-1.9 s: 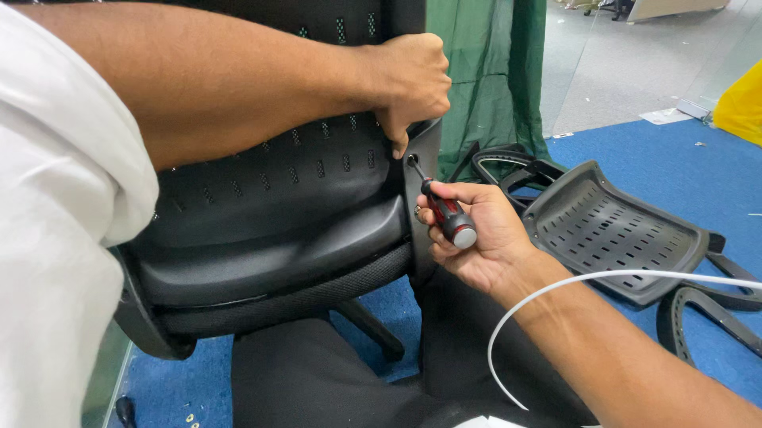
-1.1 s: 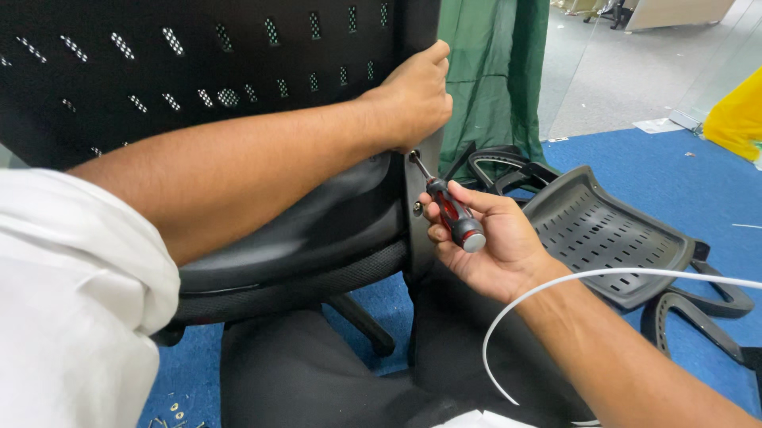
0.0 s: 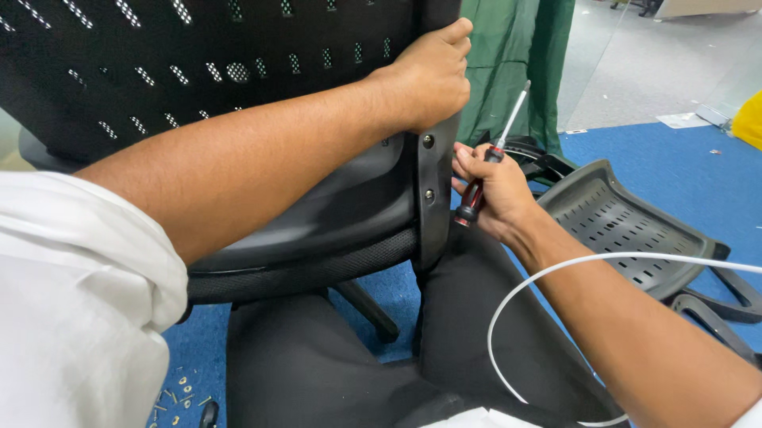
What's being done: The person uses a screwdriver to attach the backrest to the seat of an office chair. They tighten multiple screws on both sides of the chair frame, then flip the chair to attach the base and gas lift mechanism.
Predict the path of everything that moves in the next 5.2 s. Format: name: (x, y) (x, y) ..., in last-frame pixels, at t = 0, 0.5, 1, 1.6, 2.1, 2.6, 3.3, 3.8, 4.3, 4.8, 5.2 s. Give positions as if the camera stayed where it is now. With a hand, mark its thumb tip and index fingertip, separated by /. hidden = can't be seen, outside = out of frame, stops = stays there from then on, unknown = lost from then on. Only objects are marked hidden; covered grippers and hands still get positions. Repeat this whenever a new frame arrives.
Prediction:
red and black screwdriver: (487, 169) (461, 174) (452, 188) (453, 201) (481, 241) (472, 248) (454, 233) (457, 233) (457, 215) (450, 231) (427, 250)
black office chair: (274, 149) (257, 164) (264, 171) (266, 175) (263, 170) (259, 172) (262, 170) (263, 169) (262, 167) (271, 165) (276, 177)
left hand: (430, 105)/(427, 92) (391, 256)/(384, 244) (371, 261)/(369, 236) (377, 225)/(377, 218) (412, 222)/(386, 227) (411, 226)/(391, 232) (408, 231)/(390, 229) (404, 230)/(387, 226) (401, 229)/(384, 226) (389, 225)/(386, 223) (368, 242)/(386, 238)
right hand: (461, 155)/(485, 167) (441, 154)/(455, 159) (439, 160)/(434, 166) (438, 164)/(429, 174) (460, 207)/(465, 223) (466, 216)/(438, 230) (453, 208)/(427, 217) (472, 220)/(435, 222) (449, 198)/(434, 216) (447, 234)/(444, 240) (403, 291)/(425, 258)

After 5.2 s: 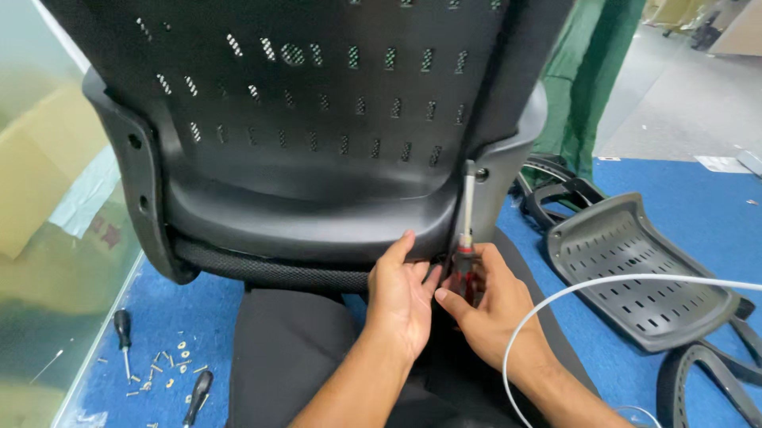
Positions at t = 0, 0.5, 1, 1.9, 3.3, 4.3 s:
red and black screwdriver: (466, 252) (475, 230) (486, 210) outside outside outside
large black-handled screwdriver: (196, 402) (196, 402) (196, 402) (196, 402) (178, 426) (241, 307)
black office chair: (304, 155) (312, 157) (354, 139) (363, 145) stops
left hand: (407, 234)/(422, 233) (391, 259)/(393, 256) (373, 259)/(386, 252) outside outside (196, 328)/(210, 300)
right hand: (437, 289)/(462, 260) (449, 262)/(472, 244) (465, 238)/(490, 216) (240, 342)/(224, 325) (232, 324)/(225, 323) (226, 300)/(211, 306)

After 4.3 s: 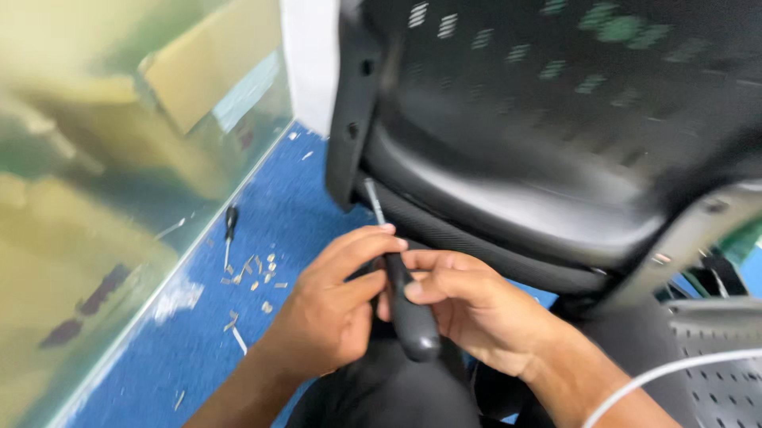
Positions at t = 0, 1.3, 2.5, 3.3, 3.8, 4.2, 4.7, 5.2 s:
large black-handled screwdriver: (399, 285) outside outside (747, 280) outside outside stops
black office chair: (536, 125) (536, 125) (435, 132) (454, 134) (474, 131) (482, 133) (488, 139) (497, 142)
left hand: (362, 294)/(389, 275) (552, 286)/(542, 282) (607, 314)/(617, 311) (653, 306)/(620, 298) (687, 324)/(644, 290) (685, 325)/(652, 302) (683, 331)/(650, 297) (681, 331)/(641, 289)
right hand: (414, 287)/(383, 279) outside/(740, 383) (745, 238)/outside (733, 257)/(717, 261) outside/(716, 356) outside/(734, 352) outside/(728, 346) outside/(731, 347)

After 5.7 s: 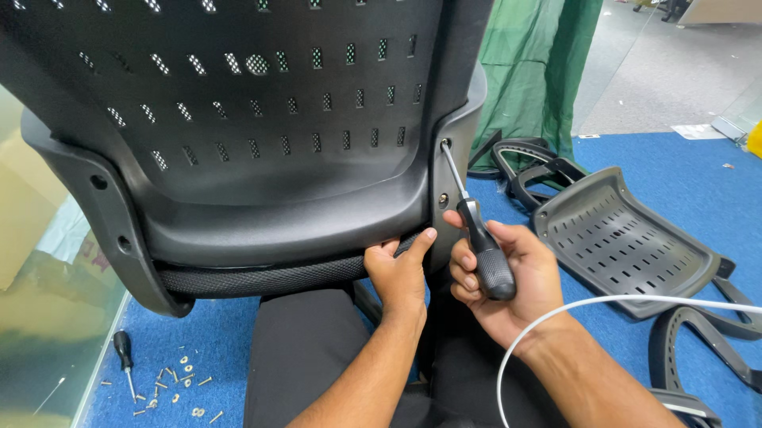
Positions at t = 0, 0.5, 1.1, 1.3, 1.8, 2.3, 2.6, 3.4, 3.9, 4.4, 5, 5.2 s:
large black-handled screwdriver: (476, 229) (487, 210) (483, 207) (474, 221) (479, 220) (486, 222) (484, 241) (481, 233) (408, 269) (453, 297) (469, 314) (473, 303)
black office chair: (275, 157) (275, 156) (275, 155) (274, 155) (270, 158) (299, 141) (300, 146) (268, 165) (268, 165) (268, 165) (268, 165) (260, 168)
left hand: (433, 233)/(406, 216) (427, 232)/(409, 216) (420, 225)/(421, 231) (414, 221)/(421, 236) (426, 249)/(432, 266) (442, 125)/(457, 100) (434, 124)/(458, 109) (487, 204)/(470, 199) (396, 246)/(414, 245) (446, 270)/(442, 278) (401, 252)/(401, 235) (404, 256)/(400, 230)
right hand: (493, 223)/(446, 218) (504, 196)/(469, 197) (486, 190)/(461, 205) (472, 209)/(455, 229) (494, 206)/(457, 215) (501, 209)/(463, 217) (496, 228)/(466, 235) (496, 231)/(463, 243) (422, 255)/(447, 276) (431, 308)/(426, 291) (459, 314)/(433, 298) (475, 294)/(435, 290)

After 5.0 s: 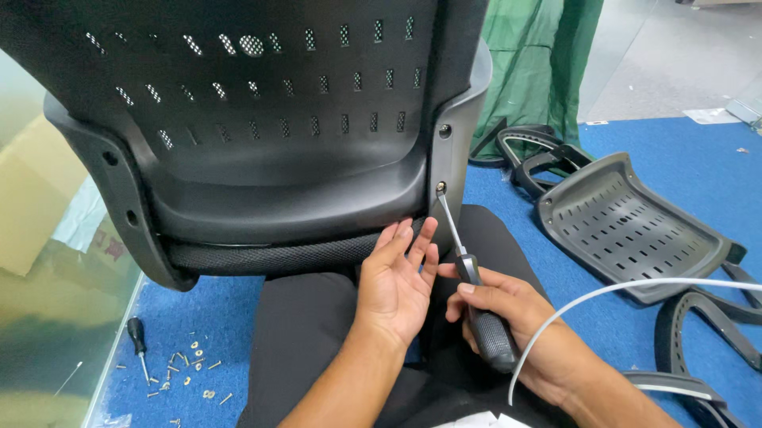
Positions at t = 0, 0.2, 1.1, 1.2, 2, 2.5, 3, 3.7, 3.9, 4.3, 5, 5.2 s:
large black-handled screwdriver: (474, 288) (478, 277) (482, 278) (482, 279) (458, 281) (462, 279) (462, 280) (461, 279) (460, 281) stops
left hand: (407, 229)/(407, 215) (410, 234)/(405, 210) (418, 235)/(408, 208) (419, 235)/(408, 208) (447, 234)/(411, 209) (446, 234)/(410, 211) (446, 236)/(409, 214) stops
right hand: (464, 287)/(438, 274) (480, 268)/(441, 266) (489, 265)/(442, 269) (496, 271)/(443, 268) (477, 285)/(456, 295) (476, 280)/(444, 288) (483, 277)/(452, 287) (482, 280)/(441, 293) (476, 283)/(441, 295) (478, 286)/(440, 298) (479, 285)/(440, 295) (475, 290)/(441, 302)

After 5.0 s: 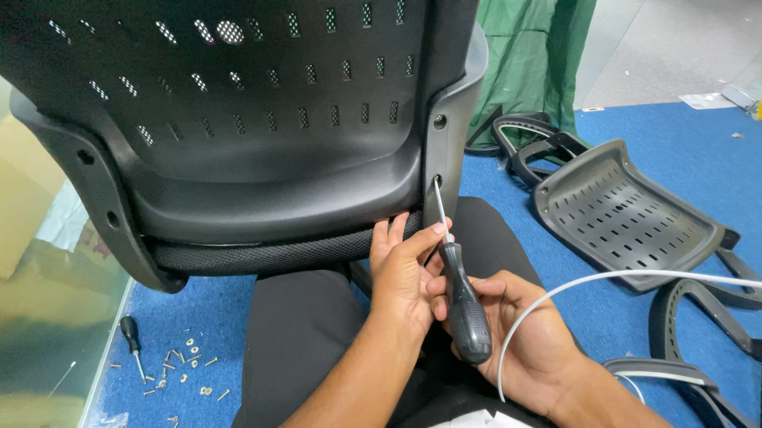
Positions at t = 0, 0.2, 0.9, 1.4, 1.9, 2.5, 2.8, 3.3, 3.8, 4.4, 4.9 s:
large black-handled screwdriver: (456, 275) (453, 279) (468, 218) (467, 211) (473, 204) (462, 198) (474, 206) (491, 190) (484, 188) (483, 189) (489, 187)
left hand: (440, 229)/(405, 203) (439, 233)/(407, 205) (405, 249)/(398, 202) (408, 226)/(405, 219) (408, 226)/(405, 218) (414, 227)/(409, 218) (415, 225)/(407, 216) (407, 209)/(416, 209) (431, 137)/(427, 96) (438, 133)/(425, 102) (442, 133)/(440, 124)
right hand: (475, 278)/(435, 289) (470, 283)/(436, 295) (481, 224)/(463, 239) (478, 209)/(456, 229) (486, 194)/(479, 217) (466, 182)/(452, 191) (475, 203)/(457, 205) (503, 174)/(482, 182) (495, 172)/(474, 177) (481, 177)/(468, 187) (474, 192)/(482, 217)

